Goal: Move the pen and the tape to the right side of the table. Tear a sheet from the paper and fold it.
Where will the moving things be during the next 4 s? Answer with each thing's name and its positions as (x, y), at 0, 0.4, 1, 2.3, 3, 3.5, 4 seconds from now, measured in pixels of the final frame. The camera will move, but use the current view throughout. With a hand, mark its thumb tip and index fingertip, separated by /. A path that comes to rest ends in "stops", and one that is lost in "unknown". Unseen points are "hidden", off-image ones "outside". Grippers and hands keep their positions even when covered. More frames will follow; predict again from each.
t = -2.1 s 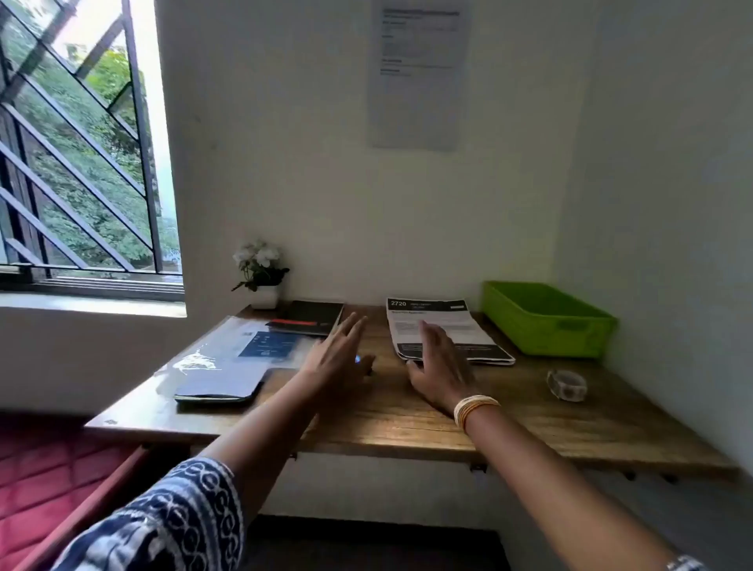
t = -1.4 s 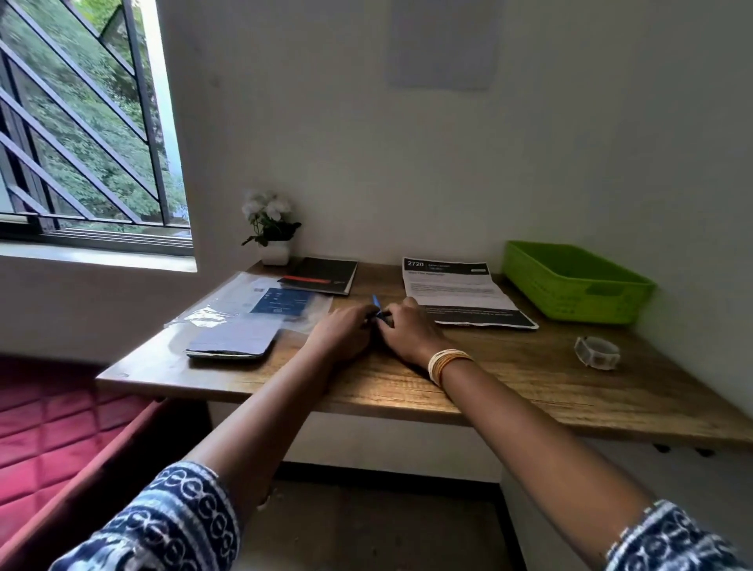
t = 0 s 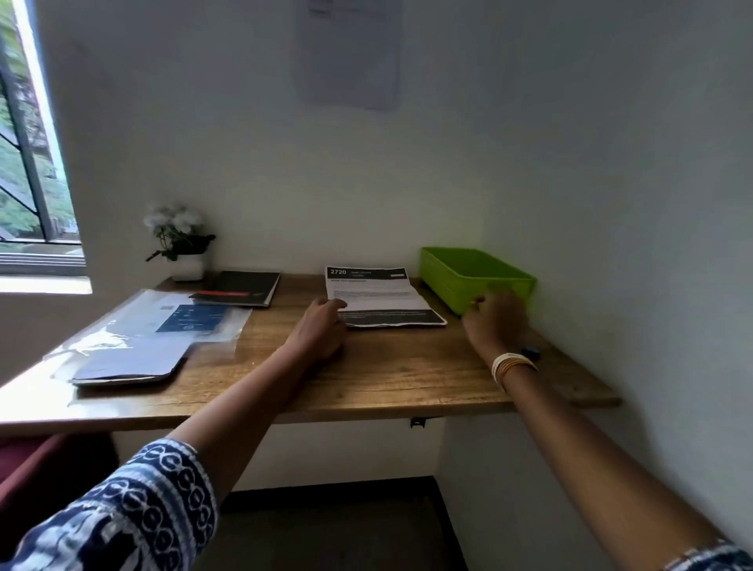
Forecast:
blue pen: (528, 353) (503, 339) stops
printed sheet headed 2720: (380, 297) (379, 294) (377, 293) (348, 304) (366, 309) (378, 305) (376, 307)
left hand: (337, 321)/(339, 301) (309, 312)/(312, 309) (307, 308)/(316, 299) (300, 307)/(298, 302) (292, 309)/(283, 307) (305, 277)/(319, 286) (323, 309)/(330, 304)
right hand: (467, 304)/(469, 305) (332, 328)/(345, 310) (338, 313)/(341, 315) (372, 305)/(363, 301) (315, 323)/(314, 313) (342, 306)/(342, 309) (357, 310)/(355, 301)

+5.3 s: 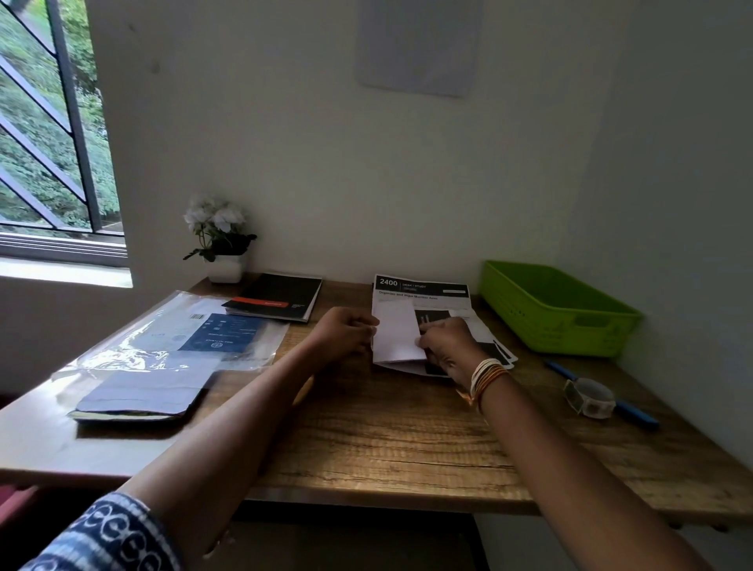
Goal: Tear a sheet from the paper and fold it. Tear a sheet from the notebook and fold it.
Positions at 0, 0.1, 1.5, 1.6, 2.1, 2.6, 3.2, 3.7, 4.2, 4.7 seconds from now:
printed sheet headed 2720: (421, 336) (417, 334) (410, 345) (409, 348) (404, 354) (391, 354) (377, 377) stops
long white envelope: (148, 387) (148, 387) (148, 387) (148, 387) (148, 387) (148, 387) (148, 387) (148, 387) (109, 385) (112, 380)
left hand: (372, 331)/(377, 321) (369, 328)/(371, 318) (391, 352)/(401, 331) (391, 355)/(403, 339) (376, 354)/(369, 326) (358, 355)/(356, 333) (198, 386)/(210, 349) (121, 363)/(135, 353) (106, 358)/(112, 347) (89, 357)/(109, 339)
right hand: (417, 341)/(418, 330) (411, 342)/(411, 330) (438, 335)/(419, 325) (423, 337)/(413, 325) (410, 359)/(439, 340) (388, 351)/(404, 335) (250, 387)/(245, 367) (151, 423)/(160, 391) (146, 403)/(140, 399) (167, 378)/(162, 374)

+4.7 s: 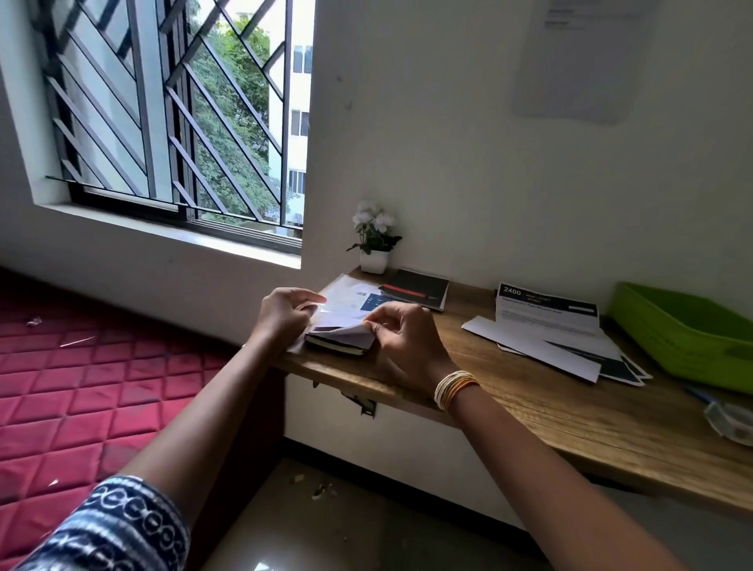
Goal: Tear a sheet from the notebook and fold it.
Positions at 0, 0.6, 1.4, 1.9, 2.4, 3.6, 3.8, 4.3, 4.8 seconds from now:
long white envelope: (341, 319) (336, 325) (360, 290) (415, 248) (464, 246) (416, 297) (416, 298) (422, 294) (422, 298)
left hand: (313, 306)/(324, 297) (316, 314)/(323, 293) (322, 311)/(335, 298) (346, 293)/(339, 273) (389, 268)/(377, 259) (436, 336)/(437, 326) (434, 331)/(435, 329) (439, 325)/(441, 322) (436, 318)/(445, 316)
right hand: (368, 326)/(365, 323) (334, 347)/(342, 328) (386, 264)/(376, 260) (497, 182)/(486, 177) (564, 252)/(563, 242) (459, 327)/(467, 333) (489, 328)/(508, 327) (500, 342)/(525, 331) (507, 327)/(514, 326)

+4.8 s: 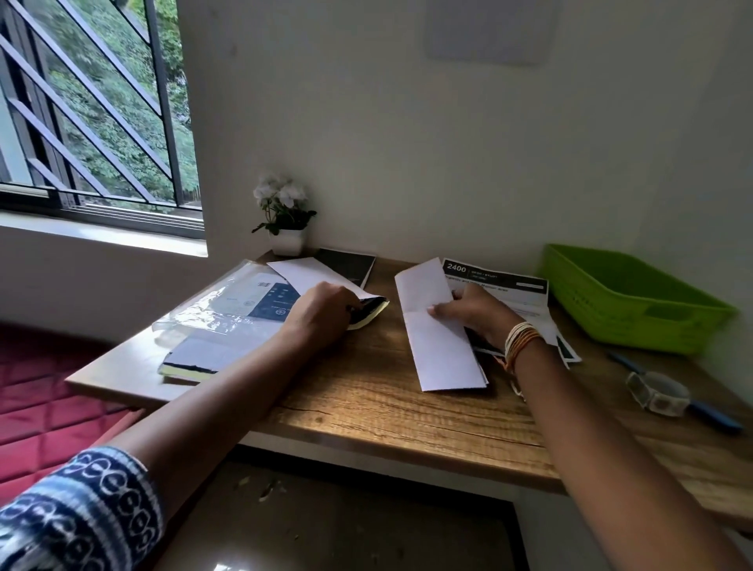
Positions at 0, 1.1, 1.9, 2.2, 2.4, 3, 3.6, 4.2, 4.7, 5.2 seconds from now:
printed sheet headed 2720: (438, 326) (406, 328) (387, 315) (379, 305) (376, 309) (389, 309) hidden hidden hidden hidden
long white envelope: (324, 285) (330, 283) (345, 282) (335, 281) (335, 281) (354, 282) (362, 285) (361, 294) (361, 297) (366, 289)
left hand: (347, 306)/(360, 302) (363, 306)/(380, 300) (365, 305)/(368, 306) (364, 303)/(368, 303) (363, 302)/(367, 301) (378, 308)/(382, 307) (383, 313)/(388, 310) (386, 331)/(383, 326) (383, 333)/(383, 327) (396, 336)/(386, 325)
right hand: (426, 309)/(436, 305) (391, 328)/(399, 325) (396, 324)/(408, 323) (397, 306)/(400, 294) (400, 317)/(391, 301) (387, 314)/(404, 290) (407, 311)/(399, 292) (406, 327)/(407, 326) (406, 326)/(405, 324) (395, 320)/(401, 322)

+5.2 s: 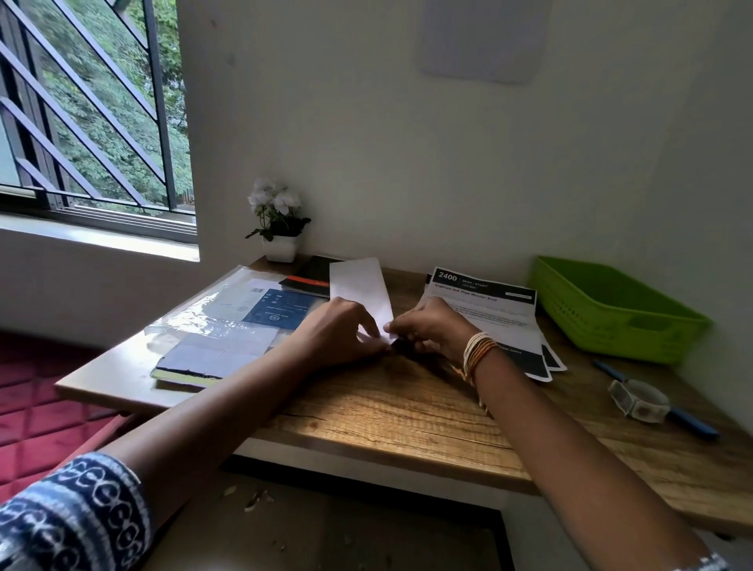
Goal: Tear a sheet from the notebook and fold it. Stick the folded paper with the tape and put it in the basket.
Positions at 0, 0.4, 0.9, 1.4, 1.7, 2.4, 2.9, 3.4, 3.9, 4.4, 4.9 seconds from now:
long white envelope: (361, 297) (368, 274) (350, 270) (414, 307) (441, 350) (431, 351) stops
roll of sticker tape: (640, 400) (640, 400) (640, 400) (640, 400) (640, 400) (632, 401) (567, 338) (482, 303) (473, 310) (546, 355) (603, 391)
small square sticker: hidden hidden hidden hidden hidden hidden hidden hidden (499, 299) (590, 319) (632, 327)
left hand: (389, 344)/(379, 333) (353, 280)/(357, 285) (292, 255)/(293, 249) (332, 294)/(329, 273) (353, 324)/(363, 312) (518, 380)/(513, 354) (533, 349)/(535, 341) (487, 318)/(489, 304) (474, 317)/(469, 320) (552, 349)/(566, 348) (627, 385)/(614, 379)
right hand: (388, 327)/(394, 330) (390, 290)/(390, 298) (402, 272)/(414, 282) (497, 315)/(492, 299) (523, 362)/(529, 352) (616, 376)/(625, 367) (566, 350)/(575, 342) (485, 314)/(500, 299) (504, 300)/(509, 298) (598, 325)/(608, 311) (629, 329)/(640, 332)

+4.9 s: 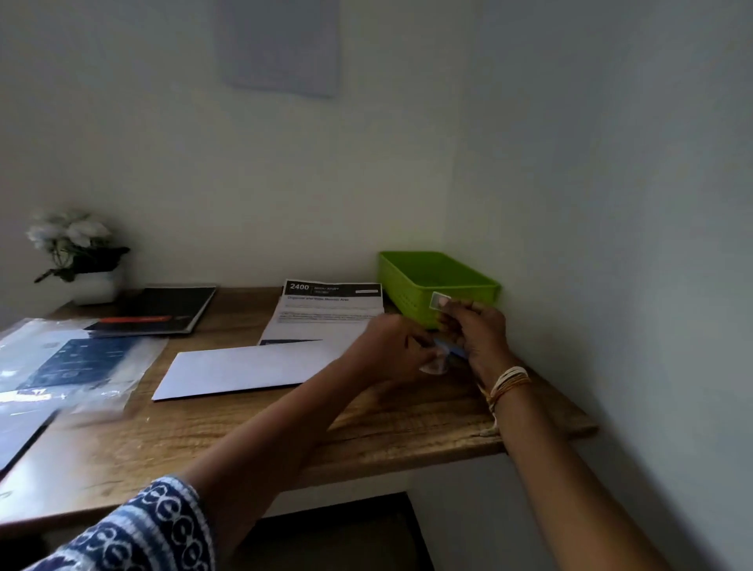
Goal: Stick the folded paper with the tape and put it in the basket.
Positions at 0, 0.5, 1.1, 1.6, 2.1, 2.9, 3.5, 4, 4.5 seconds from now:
small square sticker: (440, 301) (379, 305) (350, 334) (353, 341) (355, 343) (355, 332) (353, 340) stops
left hand: (437, 352)/(432, 349) (349, 356)/(338, 330) (351, 362)/(341, 336) (350, 360)/(345, 331) (351, 361)/(349, 342) (340, 346)/(340, 330) (339, 346)/(343, 329) (338, 345)/(345, 341) (345, 364)/(329, 337)
right hand: (439, 304)/(445, 304) (380, 302)/(376, 300) (352, 336)/(355, 334) (361, 338)/(363, 335) (354, 344)/(360, 338) (360, 332)/(344, 323) (357, 333)/(346, 313) (352, 342)/(347, 340) (349, 351)/(349, 335)

